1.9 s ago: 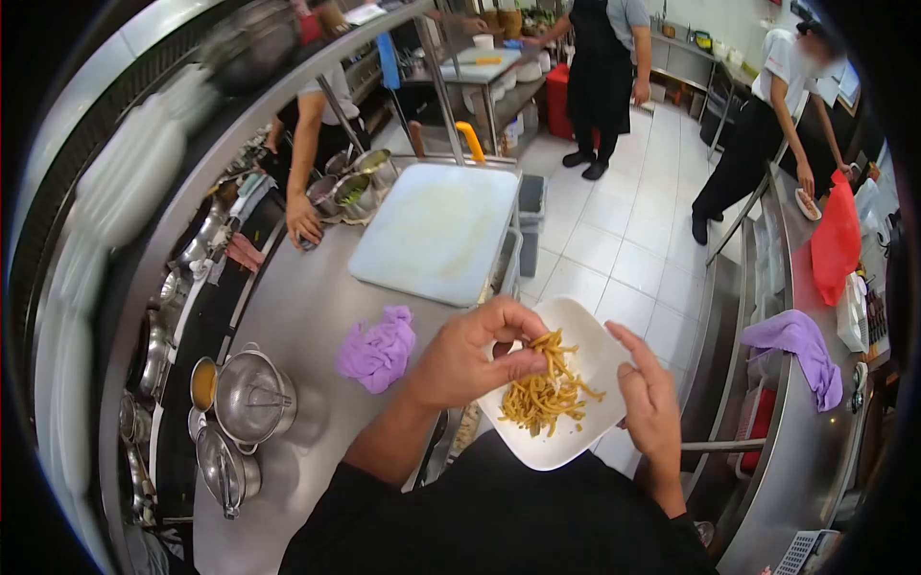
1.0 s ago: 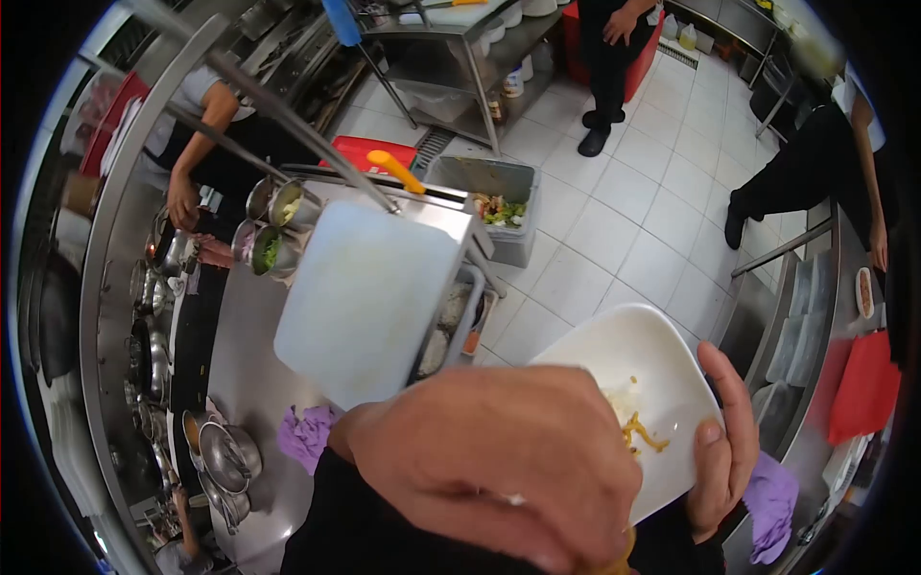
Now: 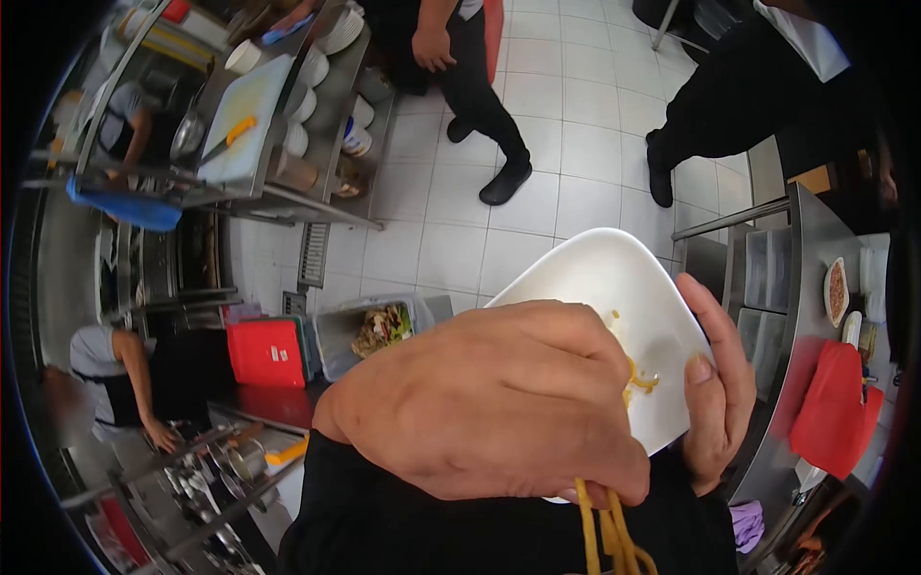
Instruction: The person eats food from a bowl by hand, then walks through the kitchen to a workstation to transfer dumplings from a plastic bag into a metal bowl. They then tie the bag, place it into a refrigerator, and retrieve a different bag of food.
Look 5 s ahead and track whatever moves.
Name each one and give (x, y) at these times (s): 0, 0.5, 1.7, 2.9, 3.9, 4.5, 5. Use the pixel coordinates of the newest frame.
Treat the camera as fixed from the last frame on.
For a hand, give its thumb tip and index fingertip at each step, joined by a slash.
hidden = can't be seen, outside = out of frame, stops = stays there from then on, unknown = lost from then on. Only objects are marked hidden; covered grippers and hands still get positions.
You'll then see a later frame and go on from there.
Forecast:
white square bowl: (597, 356) (674, 80) outside outside outside outside outside
small portion of yellow noodles: (610, 529) (686, 47) outside outside hidden outside outside
left hand: (592, 510)/(613, 481) (682, 48)/(684, 33) outside outside outside outside outside
right hand: (700, 363)/(686, 287) (724, 71)/(699, 52) outside outside outside outside outside

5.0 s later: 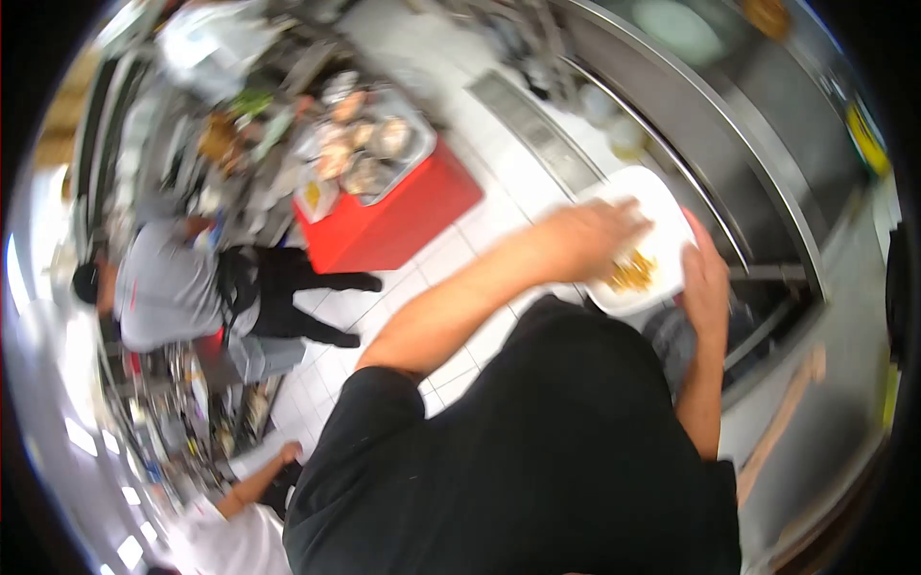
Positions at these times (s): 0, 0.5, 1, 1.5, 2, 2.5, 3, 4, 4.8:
white square bowl: (633, 240) (619, 248) (619, 252) (613, 257) (615, 254) (604, 258) (606, 267) (638, 370) (617, 292)
small portion of yellow noodles: (629, 272) (619, 281) (630, 290) (623, 284) (621, 283) (622, 290) (615, 270) (629, 365) (636, 276)
left hand: (605, 267)/(648, 225) (593, 271)/(597, 257) (600, 292)/(630, 270) (624, 285)/(636, 240) (605, 280)/(625, 255) (595, 293)/(612, 278) (597, 264)/(621, 240) outside/(737, 513) (631, 341)/(651, 318)
right hand: (694, 247)/(684, 212) (676, 251)/(664, 216) (677, 254)/(660, 223) (673, 254)/(656, 223) (671, 253)/(655, 223) (660, 256)/(642, 225) (668, 258)/(649, 227) (758, 385)/(748, 307) (696, 289)/(685, 240)

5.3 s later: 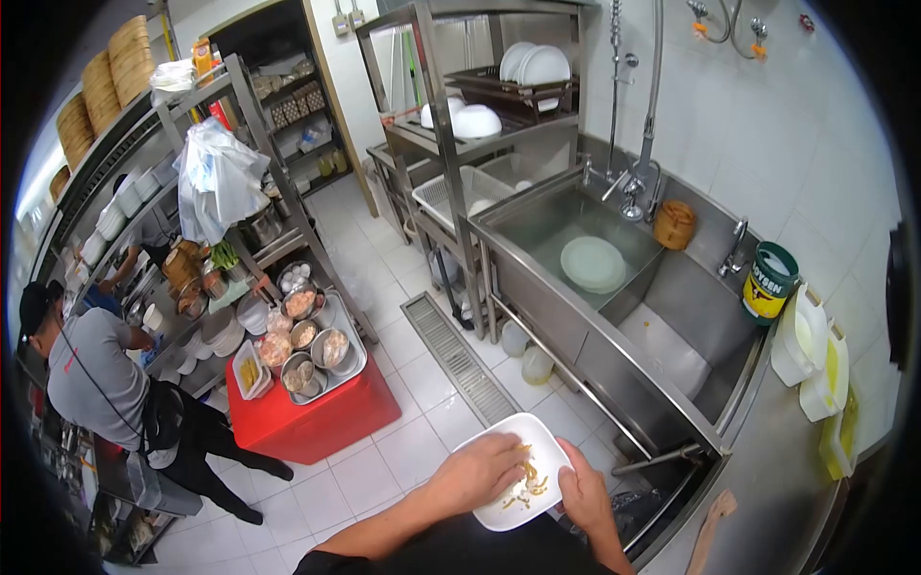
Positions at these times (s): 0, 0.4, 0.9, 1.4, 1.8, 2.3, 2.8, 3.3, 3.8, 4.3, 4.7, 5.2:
white square bowl: (512, 471) (506, 386) (504, 318) (596, 330) (646, 499) hidden hidden (765, 393) (646, 340) (637, 334) (661, 325) hidden
small portion of yellow noodles: (527, 480) (523, 399) (516, 333) (594, 355) (636, 498) hidden hidden hidden hidden hidden hidden hidden
left hand: (521, 474)/(527, 455) (522, 412)/(527, 401) (512, 336)/(521, 321) (599, 347)/(612, 339) (652, 460)/(647, 464) unknown
right hand: (566, 470)/(558, 447) (552, 390)/(551, 367) (541, 327)/(545, 306) (624, 356)/(637, 337) (653, 548)/(677, 537) unknown

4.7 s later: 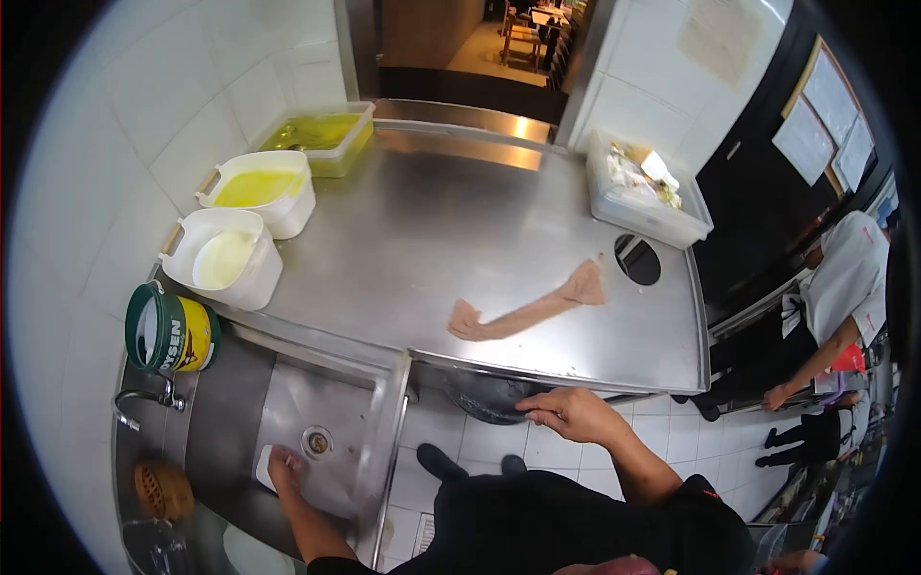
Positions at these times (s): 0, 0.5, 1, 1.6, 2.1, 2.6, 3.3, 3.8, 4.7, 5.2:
purple cloth: hidden hidden hidden hidden hidden (838, 501) (838, 501) (838, 501) (837, 501) (842, 481)
left hand: (275, 445)/(276, 444) (574, 340)/(561, 310) (722, 467)/(725, 458) (682, 432)/(675, 432) (771, 459)/(766, 458) (758, 442)/(753, 441) (818, 483)/(814, 484) (832, 497)/(828, 499) (836, 505)/(838, 502) (842, 480)/(839, 479)
right hand: (531, 417)/(523, 408) (660, 465)/(659, 457) outside (678, 554)/(672, 554) (704, 530)/(697, 531) (740, 535)/(734, 537) (786, 518)/(781, 519) unknown

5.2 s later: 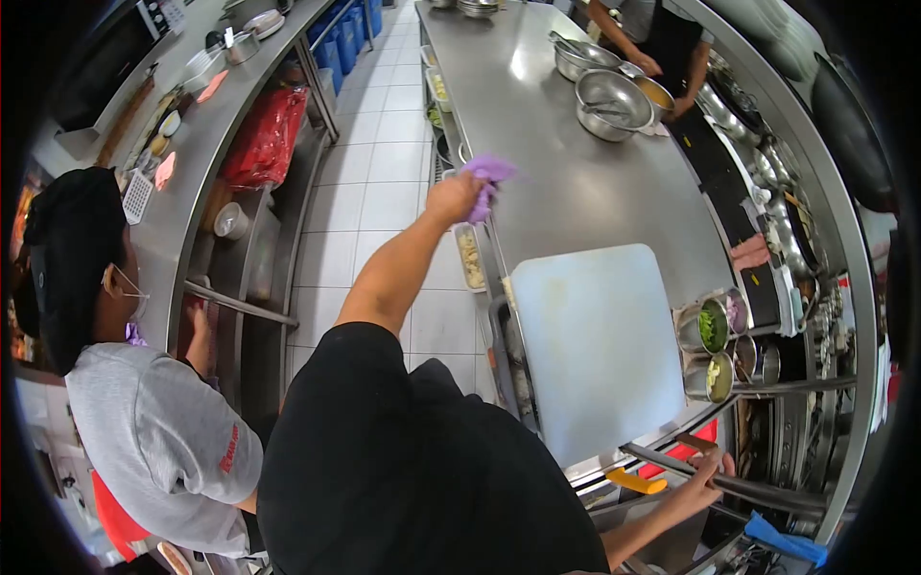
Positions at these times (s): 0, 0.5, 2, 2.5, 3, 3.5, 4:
purple cloth: (484, 185) (492, 165) (411, 11) outside hidden hidden hidden
left hand: (480, 184)/(470, 188) (490, 131)/(507, 149) (336, 63)/(338, 71) (315, 4)/(316, 6) (313, 15)/(299, 16) outside outside
right hand: (718, 454)/(727, 454) (511, 201)/(548, 175) (423, 15)/(419, 15) (405, 8)/(413, 9) outside outside (399, 8)/(404, 14)

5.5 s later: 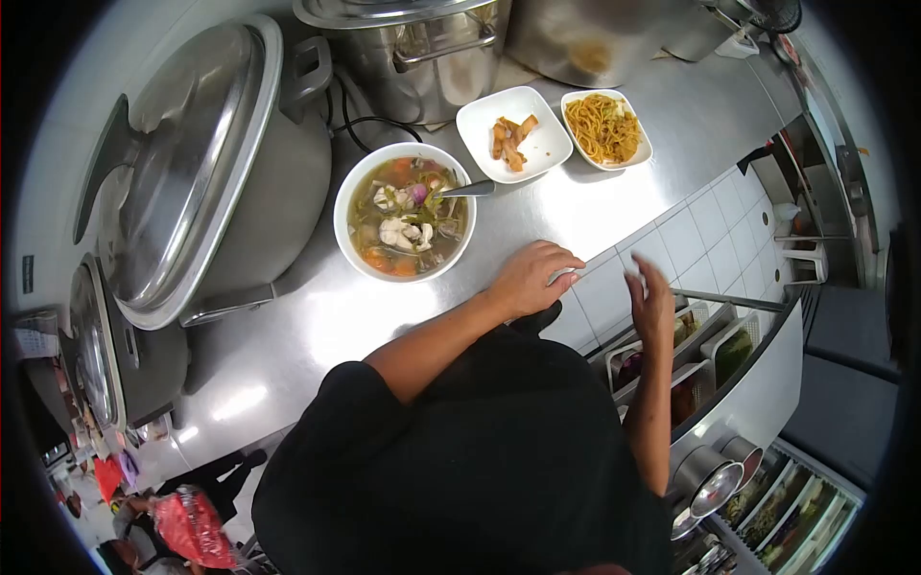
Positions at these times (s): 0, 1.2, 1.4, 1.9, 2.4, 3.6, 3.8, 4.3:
piece of fried food: (524, 129) (546, 147) (551, 148) (642, 166) (804, 393) hidden hidden hidden
left hand: (575, 279)/(580, 267) (547, 160)/(535, 150) (551, 156)/(538, 146) (537, 144)/(520, 119) (667, 320)/(679, 292) (789, 185)/(782, 175) (798, 165)/(791, 158) (790, 132)/(774, 109)
right hand: (629, 275)/(637, 256) (568, 155)/(558, 141) (569, 156)/(561, 140) (669, 181)/(667, 163) (830, 397)/(842, 399) (798, 237)/(798, 237) (792, 257)/(791, 261) (794, 201)/(791, 201)

